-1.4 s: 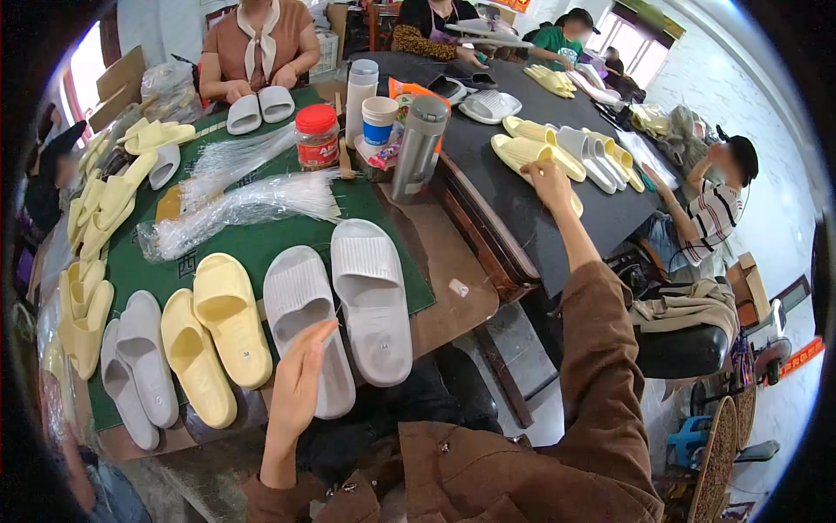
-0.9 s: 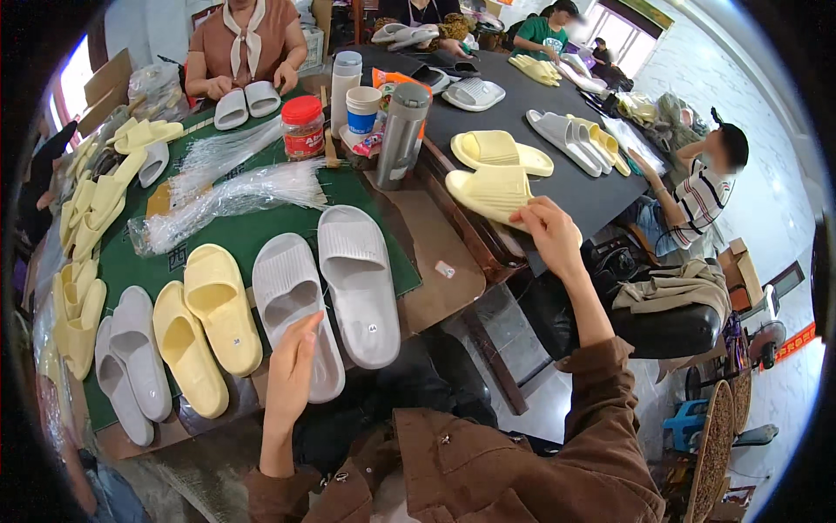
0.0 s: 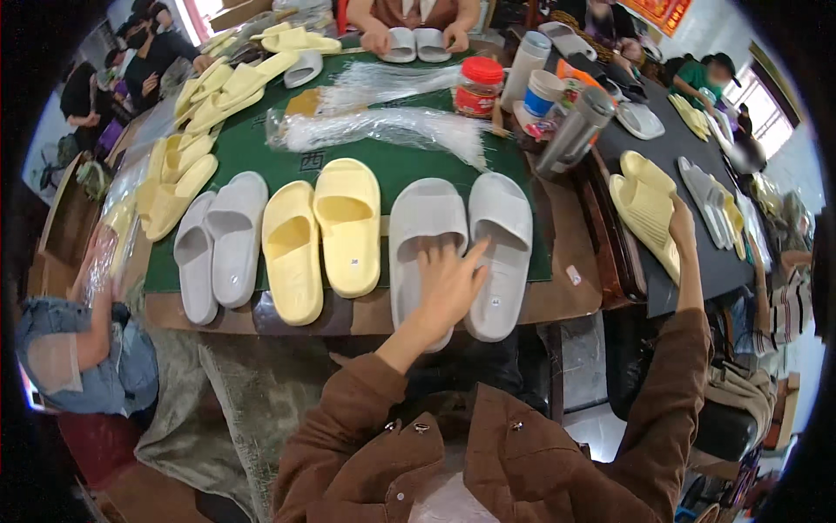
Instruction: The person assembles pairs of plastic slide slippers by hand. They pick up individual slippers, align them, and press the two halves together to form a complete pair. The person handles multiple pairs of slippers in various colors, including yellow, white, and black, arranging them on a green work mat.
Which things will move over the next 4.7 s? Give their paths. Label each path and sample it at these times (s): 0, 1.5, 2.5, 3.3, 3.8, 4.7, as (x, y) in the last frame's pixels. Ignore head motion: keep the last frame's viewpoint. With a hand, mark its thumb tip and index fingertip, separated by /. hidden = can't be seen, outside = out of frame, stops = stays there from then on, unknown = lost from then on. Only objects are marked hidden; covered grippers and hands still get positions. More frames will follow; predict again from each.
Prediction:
grey slide slipper: (426, 242) (312, 247) (165, 221) (105, 210) stops
grey slide slipper: (499, 255) (399, 251) (214, 203) (122, 223) stops
yellow slide slipper: (643, 220) (643, 246) (523, 277) (417, 246) stops
yellow slide slipper: (652, 183) (664, 220) (561, 223) (478, 238) (478, 238) (473, 230)
thin clear plastic tie: hidden hidden hidden (540, 233) (565, 232) hidden
left hand: (490, 268)/(492, 234) (386, 250)/(386, 221) (201, 210)/(196, 187) (439, 250)/(451, 217) (412, 278)/(426, 264) (442, 247)/(419, 226)
right hand: (681, 209)/(678, 197) (665, 235)/(667, 225) (557, 256)/(558, 245) (514, 238)/(494, 219) (554, 241)/(544, 221) (469, 228)/(471, 218)

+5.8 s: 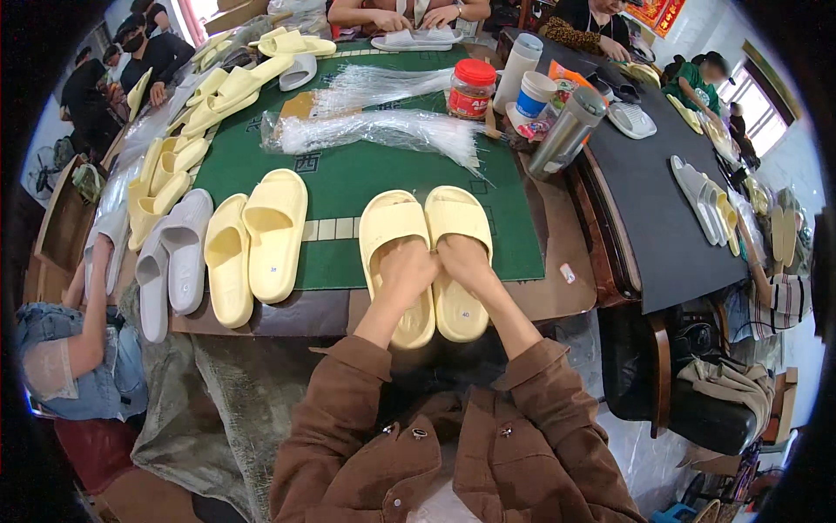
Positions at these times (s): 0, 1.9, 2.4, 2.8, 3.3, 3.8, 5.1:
left hand: (436, 257)/(418, 255) (446, 260)/(421, 260) (447, 263)/(420, 260) (448, 261)/(420, 261) (420, 299)/(405, 260) (438, 179)/(431, 177) (418, 169)/(416, 182)
right hand: (440, 242)/(441, 246) (466, 250)/(465, 242) (429, 171)/(422, 164) (421, 191)/(417, 192) (446, 167)/(435, 169) (452, 174)/(443, 172) (437, 182)/(435, 179)

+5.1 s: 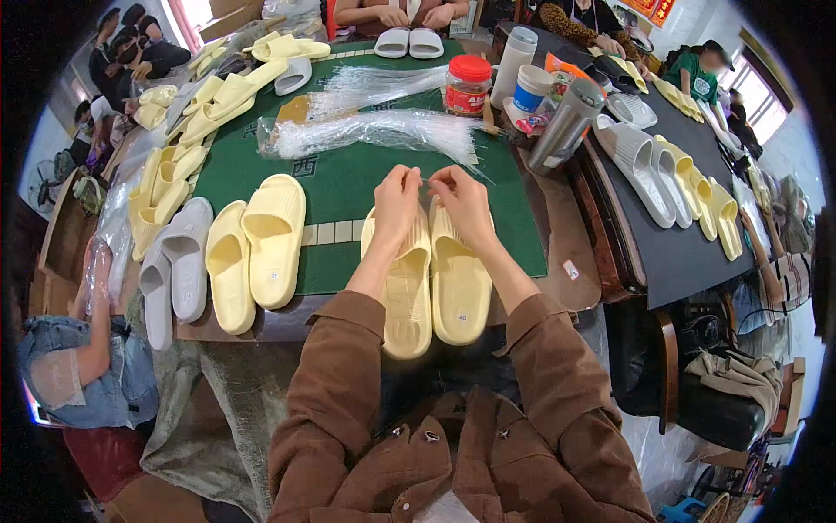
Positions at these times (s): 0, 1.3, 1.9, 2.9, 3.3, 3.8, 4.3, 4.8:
yellow slide slipper: (402, 278) (402, 278) (402, 278) (402, 278) (402, 278) (402, 278) (394, 265) (394, 263)
light grey slide slipper: (636, 167) (636, 167) (636, 167) (636, 167) (636, 167) (636, 167) (634, 169) (594, 251)
light grey slide slipper: (670, 180) (670, 180) (670, 180) (670, 180) (670, 180) (671, 177) (667, 187) (643, 250)
thin clear plastic tie: (426, 182) (426, 184) (437, 177) (454, 172) hidden hidden hidden hidden
left hand: (415, 169)/(414, 183) (416, 173)/(417, 184) (443, 156)/(446, 152) outside/(726, 521) outside/(702, 390) (447, 292)/(450, 249) (447, 312)/(448, 273) (443, 303)/(443, 265)
right hand: (434, 182)/(433, 179) (442, 176)/(442, 178) (438, 181)/(439, 176) (453, 171)/(445, 170) (589, 145)/(580, 143) (656, 165)/(665, 160) (639, 169)/(654, 174) (619, 241)/(628, 245)

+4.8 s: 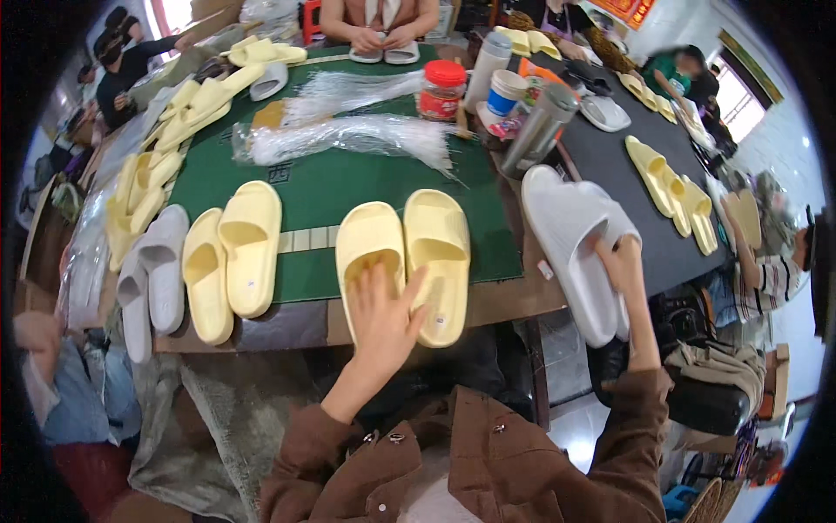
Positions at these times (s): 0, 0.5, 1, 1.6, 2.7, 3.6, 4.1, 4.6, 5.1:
yellow slide slipper: (372, 268) (377, 268) (229, 270) (155, 273) stops
yellow slide slipper: (438, 265) (439, 259) (302, 249) (193, 251) stops
light grey slide slipper: (570, 251) (484, 252) (480, 256) (404, 262) (369, 256) stops
light grey slide slipper: (618, 248) (536, 244) (535, 254) (471, 260) (437, 263) stops
thin clear plastic tie: hidden hidden hidden hidden (431, 316) (524, 255) (502, 296) hidden hidden
left hand: (421, 307)/(420, 269) (443, 279)/(418, 245) (283, 264)/(268, 238) (183, 267)/(167, 241) (424, 322)/(430, 267) (369, 317)/(394, 301) (317, 275)/(307, 246) (383, 277)/(386, 255) (394, 243)/(379, 235)
right hand: (593, 241)/(603, 244) (514, 241)/(527, 260) (507, 245)/(526, 259) (429, 248)/(451, 259) (464, 312)/(444, 260) (510, 263)/(497, 248) (517, 271)/(521, 255) (439, 271)/(439, 249) (420, 246)/(426, 245)

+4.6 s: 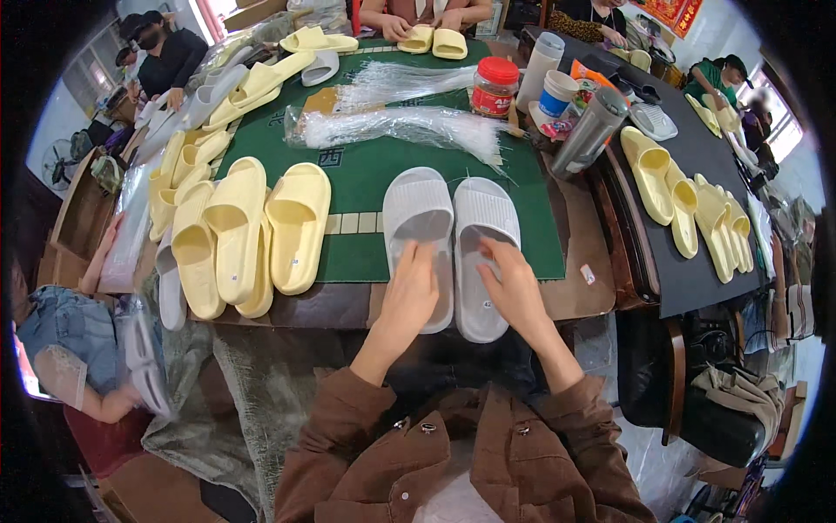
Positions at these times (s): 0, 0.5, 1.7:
left hand: (428, 266)/(433, 245) (441, 234)/(425, 225) (464, 251)/(441, 222)
right hand: (483, 265)/(485, 243) (466, 239)/(472, 238) (471, 250)/(471, 241)

